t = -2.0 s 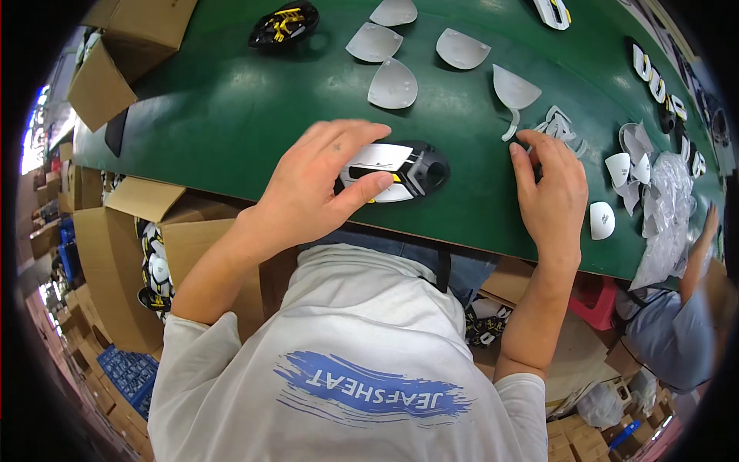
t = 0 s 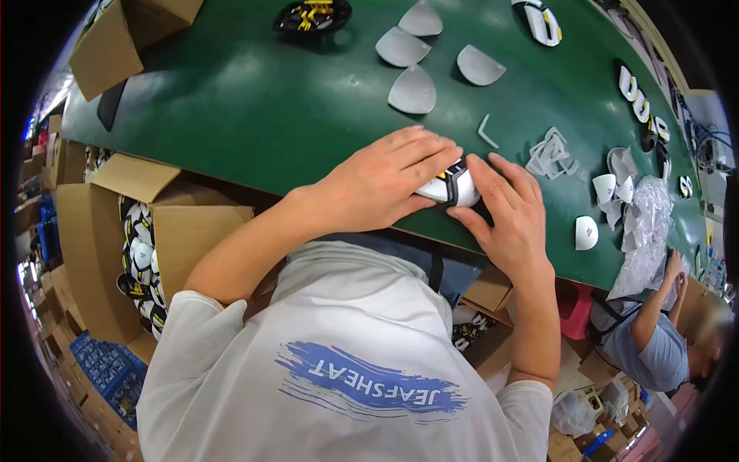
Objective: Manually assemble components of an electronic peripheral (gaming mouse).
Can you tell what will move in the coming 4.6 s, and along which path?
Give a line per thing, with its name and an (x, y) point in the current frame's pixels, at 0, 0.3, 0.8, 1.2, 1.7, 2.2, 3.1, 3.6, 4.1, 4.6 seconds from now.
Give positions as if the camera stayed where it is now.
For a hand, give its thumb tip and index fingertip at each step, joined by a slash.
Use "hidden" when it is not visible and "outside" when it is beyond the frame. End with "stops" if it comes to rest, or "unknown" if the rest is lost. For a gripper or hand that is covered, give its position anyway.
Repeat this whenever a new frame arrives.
black, white and yellow mouse shell: (436, 182) (434, 182) (438, 176) (439, 174) (433, 179) (424, 197) hidden hidden hidden hidden
black, white and yellow mouse shell: (312, 16) (312, 16) (312, 16) (312, 16) (312, 16) (312, 16) (312, 16) (300, 0) (338, 159) (405, 196)
white curved mouse cover: (412, 91) (412, 91) (412, 91) (412, 91) (412, 91) (412, 91) (431, 114) (412, 129) (422, 116) (422, 116)
left hand: (425, 203)/(459, 152) (428, 203)/(465, 136) (429, 196)/(458, 127) (431, 197)/(457, 124) (432, 205)/(446, 145) (420, 203)/(444, 164) (122, 258)/(104, 247) (307, 20)/outside (333, 127)/(355, 137) (406, 185)/(409, 149)
right hand: (457, 210)/(470, 162) (459, 210)/(477, 156) (562, 87)/(574, 44) (547, 78)/(562, 38) (449, 199)/(459, 157) (424, 243)/(432, 231) (440, 130)/(437, 103) (432, 133)/(424, 113) (495, 144)/(504, 125) (481, 151)/(492, 147)

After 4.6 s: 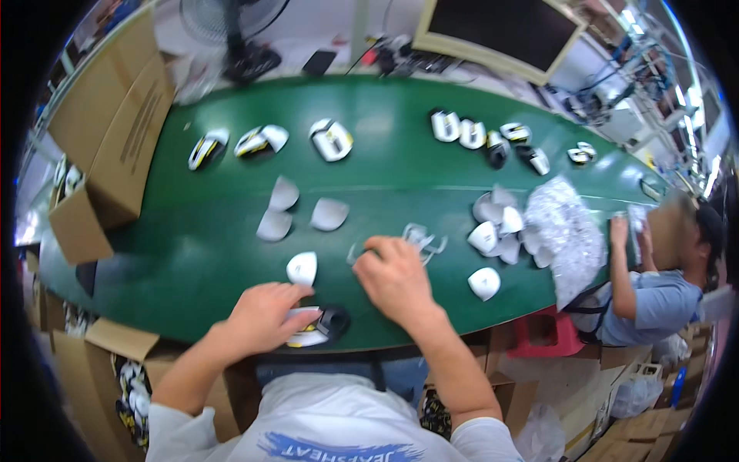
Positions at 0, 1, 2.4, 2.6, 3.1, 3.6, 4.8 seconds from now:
black, white and yellow mouse shell: (312, 326) (355, 328) (364, 317) (367, 316) (367, 311) stops
white curved mouse cover: (303, 269) (303, 269) (303, 269) (303, 269) (303, 269) (300, 254) (381, 305)
left hand: (314, 318)/(308, 292) (358, 344)/(363, 307) (364, 332)/(372, 288) (366, 332)/(377, 284) (366, 329)/(374, 272) (365, 329)/(361, 284) (367, 324)/(367, 265)
right hand: (361, 270)/(368, 264) (370, 340)/(369, 321) (400, 326)/(375, 308) (408, 329)/(378, 312) (412, 327)/(376, 311) (309, 266)/(309, 243) (379, 324)/(367, 294)

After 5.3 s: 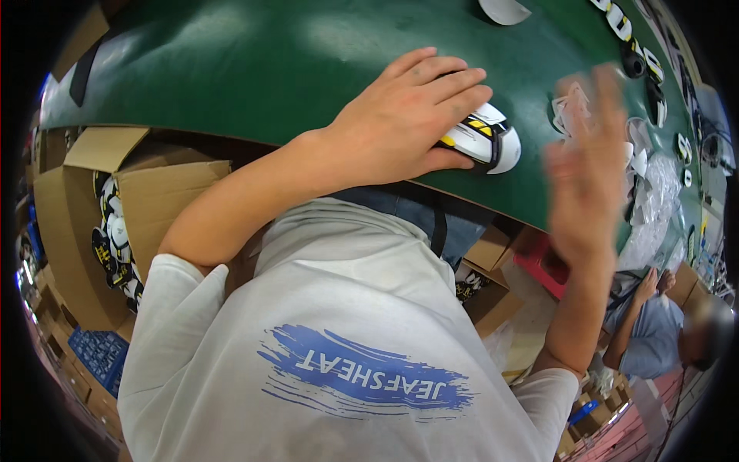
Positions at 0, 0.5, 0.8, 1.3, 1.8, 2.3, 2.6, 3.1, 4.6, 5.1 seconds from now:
black, white and yellow mouse shell: (475, 134) (475, 136) (487, 155) (371, 144) (110, 218) hidden hidden hidden hidden hidden
white curved mouse cover: (508, 150) (510, 153) (534, 172) (446, 137) hidden hidden hidden hidden hidden hidden
white, black and yellow mouse: hidden hidden hidden outside outside outside outside outside (115, 238) hidden
left hand: (456, 155)/(489, 90) (461, 160)/(490, 96) (478, 197)/(496, 109) (352, 217)/(333, 54) (108, 215)/(94, 221) unknown
right hand: (557, 148)/(578, 90) (545, 95)/(557, 49) (492, 204)/(524, 129) (465, 180)/(498, 142) (443, 135)/(449, 126) (445, 132)/(456, 127) (447, 107)/(455, 104) outside (139, 265)/(105, 229) (149, 219)/(138, 200)

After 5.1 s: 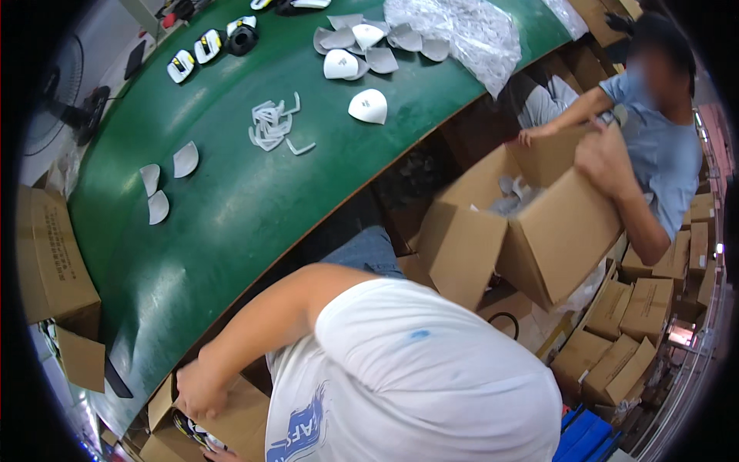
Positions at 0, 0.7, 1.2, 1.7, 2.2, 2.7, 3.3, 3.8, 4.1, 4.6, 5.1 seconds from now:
black, white and yellow mouse shell: (181, 66) (181, 66) (181, 66) (181, 66) (181, 66) (153, 95) (156, 102) (155, 110) (154, 114) (159, 110) (136, 142)
left hand: (207, 429)/(187, 419) (125, 311)/(108, 295) (188, 230)/(181, 210) (194, 228)/(184, 205) (150, 163)/(138, 143) (167, 86)/(155, 80) (152, 109)/(146, 95) unknown
right hand: (214, 419)/(203, 415) (213, 289)/(197, 280) (452, 299)/(461, 290) (439, 277)/(442, 275) (354, 230)/(337, 203) (265, 189)/(253, 151) (260, 168)/(254, 148) (262, 169)/(252, 151) (322, 190)/(312, 174) (457, 258)/(456, 260) (401, 239)/(381, 214)

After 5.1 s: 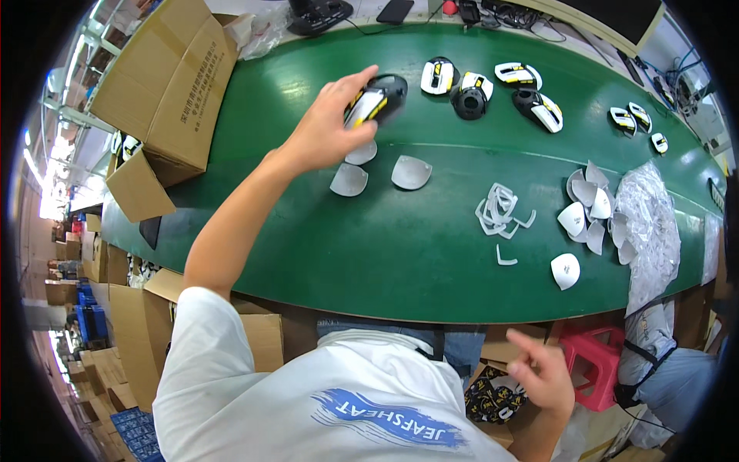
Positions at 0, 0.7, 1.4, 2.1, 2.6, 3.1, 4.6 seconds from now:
black, white and yellow mouse shell: (375, 102) (388, 256) (418, 260) (419, 257) (413, 251) (407, 250) (423, 260)
white curved mouse cover: (565, 270) (565, 270) (565, 270) (565, 270) (565, 270) (565, 270) (529, 269)
left hand: (367, 130)/(372, 71) (367, 271)/(395, 217) (409, 280)/(438, 226) (409, 272)/(431, 214) (401, 268)/(426, 207) (403, 269)/(429, 209) (408, 276)/(437, 233)
right hand: (504, 369)/(505, 340) (471, 288)/(476, 271) (432, 269)/(443, 271) (428, 264)/(438, 254) (436, 288)/(429, 256) (455, 291)/(429, 266) (527, 264)/(544, 273)

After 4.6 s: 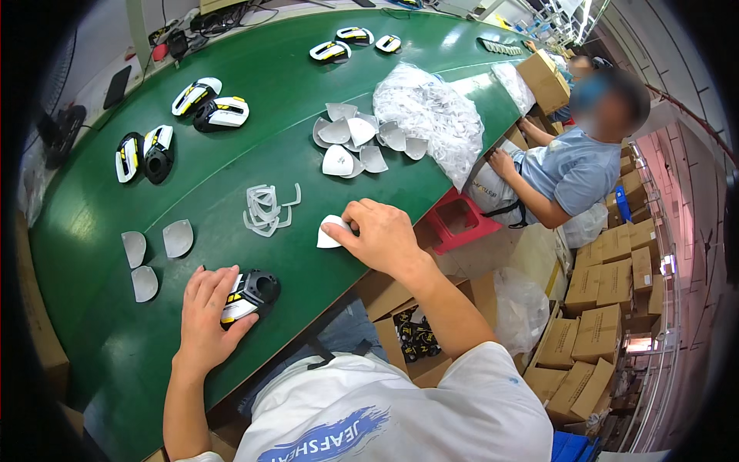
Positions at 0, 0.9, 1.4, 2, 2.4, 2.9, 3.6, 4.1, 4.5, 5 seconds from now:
black, white and yellow mouse shell: (246, 297) (248, 297) (249, 296) (253, 298) (253, 298) (256, 294) (248, 286) (247, 286) (245, 301) (232, 335)
white curved mouse cover: (333, 231) (339, 238) (319, 238) (336, 226) (336, 241) (300, 269) (269, 272) (263, 273) (263, 290) hidden
left hand: (248, 319)/(234, 269) (254, 318)/(239, 268) (255, 318)/(240, 268) (259, 319)/(244, 268) (258, 318)/(241, 268) (263, 315)/(243, 263) (255, 303)/(229, 252) (254, 300)/(226, 247) (243, 322)/(230, 271) (235, 338)/(217, 277)
right hand: (327, 229)/(351, 223) (349, 254)/(339, 222) (330, 219)/(347, 211) (327, 232)/(345, 220) (345, 254)/(329, 220) (303, 291)/(285, 251) (280, 284)/(252, 255) (204, 169)/(197, 118) (261, 315)/(242, 270) (247, 342)/(240, 335)

